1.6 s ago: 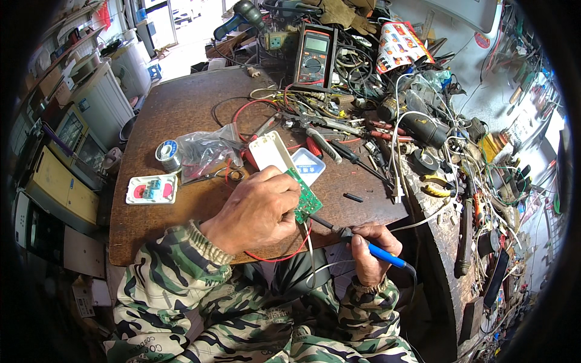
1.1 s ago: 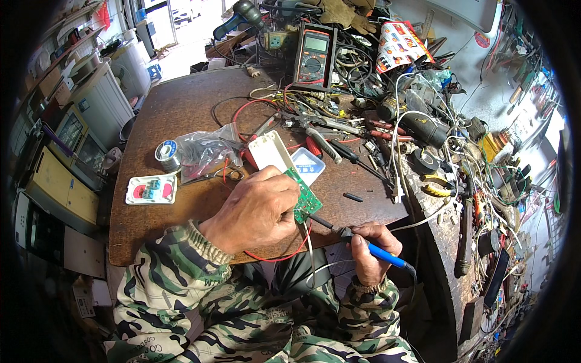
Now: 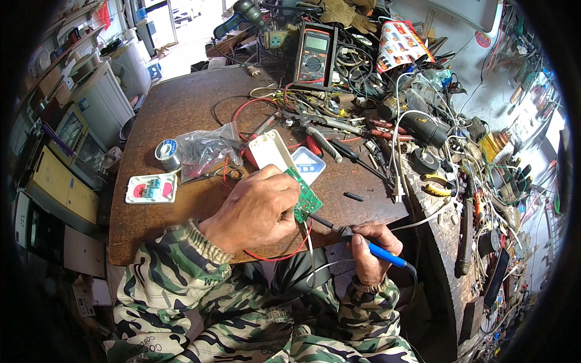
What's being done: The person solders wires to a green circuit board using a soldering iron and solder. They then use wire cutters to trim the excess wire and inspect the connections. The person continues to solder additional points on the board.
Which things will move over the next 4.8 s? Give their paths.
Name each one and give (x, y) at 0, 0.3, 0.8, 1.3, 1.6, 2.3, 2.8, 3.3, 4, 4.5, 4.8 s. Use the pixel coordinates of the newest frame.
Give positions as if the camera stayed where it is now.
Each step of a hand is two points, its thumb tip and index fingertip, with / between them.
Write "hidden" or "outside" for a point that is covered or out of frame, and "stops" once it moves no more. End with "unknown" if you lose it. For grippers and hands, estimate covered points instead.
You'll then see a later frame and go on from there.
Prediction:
blue-handled soldering iron: (358, 240) (370, 228) (370, 227) (369, 227) (369, 227) (369, 226) (372, 224) (360, 220) (336, 223) (333, 224) (331, 225)
left hand: (289, 211)/(286, 207) (289, 210)/(287, 206) (289, 210)/(286, 206) (288, 206)/(285, 204) (287, 206)/(287, 202) (290, 206)/(290, 199) (293, 199)/(292, 193) (296, 197)/(294, 190) (292, 189)/(292, 184) (288, 188)/(288, 181) (286, 189)/(287, 183)
right hand: (355, 236)/(357, 230) (373, 226)/(371, 219) (371, 224)/(371, 216) (370, 224)/(370, 216) (373, 222)/(369, 217) (373, 223)/(370, 217) (374, 223)/(373, 213) (347, 228)/(360, 206) (322, 234)/(329, 215) stops

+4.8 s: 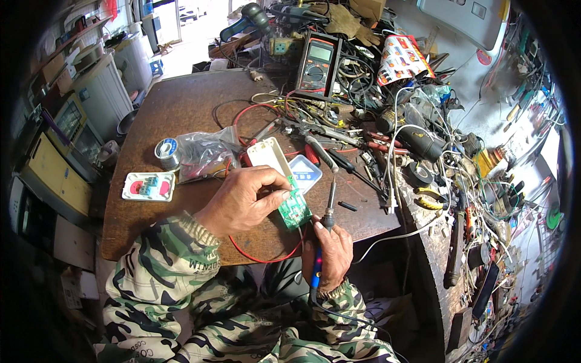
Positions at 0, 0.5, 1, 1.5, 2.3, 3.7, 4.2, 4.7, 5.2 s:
thin red wire: (267, 261) (268, 261) (267, 261) (266, 262) (267, 261) (267, 262) (267, 262) (266, 262) (252, 255)
white power cord: (302, 270) (302, 272) (302, 255) (302, 255) (303, 254) (303, 251) (303, 251) (303, 251) (369, 256)
left hand: (283, 195)/(285, 190) (286, 197)/(286, 191) (283, 194)/(284, 190) (284, 192)/(281, 188) (279, 188)/(277, 184) (279, 192)/(276, 188) (278, 191)/(276, 188) (279, 192)/(276, 186) (268, 184)/(266, 181)
right hand: (314, 240)/(320, 222) (312, 240)/(319, 223) (314, 241)/(320, 223) (314, 241)/(319, 223) (315, 241)/(320, 222) (312, 240)/(317, 224) (311, 240)/(316, 224) (311, 240)/(317, 223) (303, 235)/(315, 219)

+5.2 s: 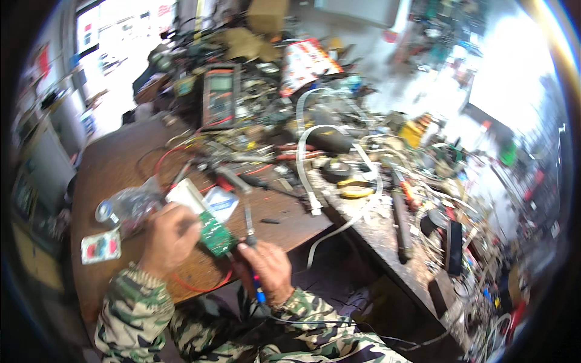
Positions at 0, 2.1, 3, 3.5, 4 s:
green circuit board: (215, 234) (215, 237) (196, 205) (195, 210) (192, 215)
white plastic casing half: (188, 199) (188, 199) (200, 214) (198, 215) (195, 221)
thin red wire: (202, 290) (216, 288) (216, 286) (214, 295) (210, 295)
white power cord: (310, 264) (259, 313) (261, 304) (254, 298) (259, 302)
left hand: (195, 224)/(192, 222) (210, 251)/(211, 215) (190, 208)/(189, 204) (190, 213)/(187, 201) (178, 208)/(175, 196)
right hand: (243, 262)/(244, 245) (512, 235)/(511, 239) (267, 180)/(265, 178) (207, 202)/(207, 198) (203, 212)/(202, 207)

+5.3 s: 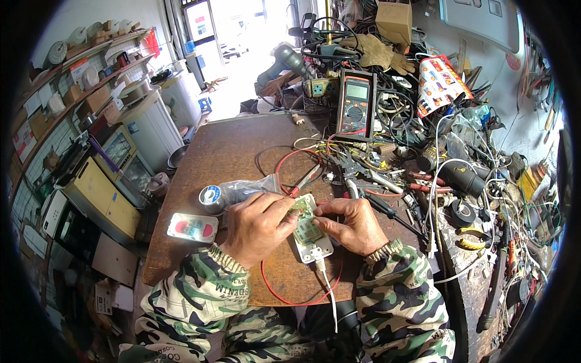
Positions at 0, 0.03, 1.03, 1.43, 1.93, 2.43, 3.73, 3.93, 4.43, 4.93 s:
green circuit board: (307, 223) (307, 224) (299, 226) (297, 225) (294, 225) (291, 225) (288, 235) stops
white plastic casing half: (310, 231) (309, 231) (306, 231) (304, 231) (303, 231) (299, 231) (294, 242) stops
thin red wire: (289, 303) (289, 303) (287, 302) (281, 299) (287, 298) (286, 299) (280, 280) (271, 276) (255, 283) (261, 286)
grey metal wire stripper: (356, 175) (356, 175) (356, 175) (356, 175) (356, 175) (356, 175) (356, 175) (358, 166) (300, 111) (248, 179)
white power cord: (336, 327) (336, 327) (341, 325) (342, 325) (344, 328) (343, 327) (351, 316) stops
left hand: (290, 215)/(289, 203) (290, 215)/(290, 203) (279, 191)/(278, 197) (270, 192)/(270, 199) (275, 222)/(274, 214) (276, 215)/(278, 216) (264, 196)/(277, 202) (256, 193)/(271, 195) (241, 180)/(250, 188) (236, 185)/(246, 184)
right hand: (316, 222)/(317, 215) (316, 222)/(317, 215) (320, 221)/(321, 214) (321, 221)/(321, 212) (324, 222)/(324, 211) (323, 221)/(323, 210) (360, 197)/(385, 179) (359, 189)/(381, 170) (357, 143)/(349, 124) (313, 207)/(299, 171)

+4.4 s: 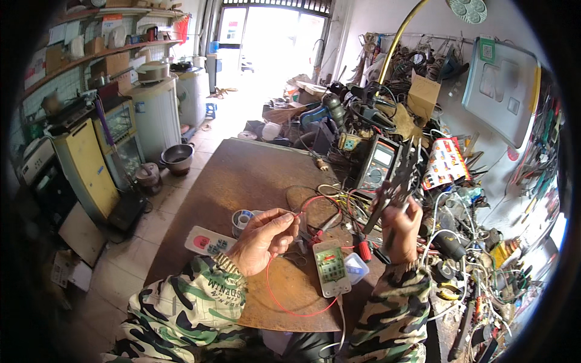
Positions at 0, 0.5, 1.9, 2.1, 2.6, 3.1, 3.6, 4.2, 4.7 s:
grey metal wire stripper: (398, 189) (357, 223) (352, 232) (351, 232) (349, 232) (349, 233) (347, 230) (345, 227) (335, 233)
left hand: (289, 215)/(294, 224) (282, 218)/(289, 219) (284, 223)/(291, 223) (284, 222)/(292, 223) (284, 223)/(294, 224) (284, 223)/(294, 225) (283, 220)/(283, 208) (292, 226)/(287, 210) (305, 235)/(297, 231)
right hand: (390, 207)/(385, 189) (336, 249)/(337, 218) (328, 254)/(330, 222) (328, 254)/(330, 222) (326, 255)/(329, 224) (328, 255)/(330, 223) (330, 251)/(331, 221) (332, 250)/(334, 220) (327, 255)/(325, 224)

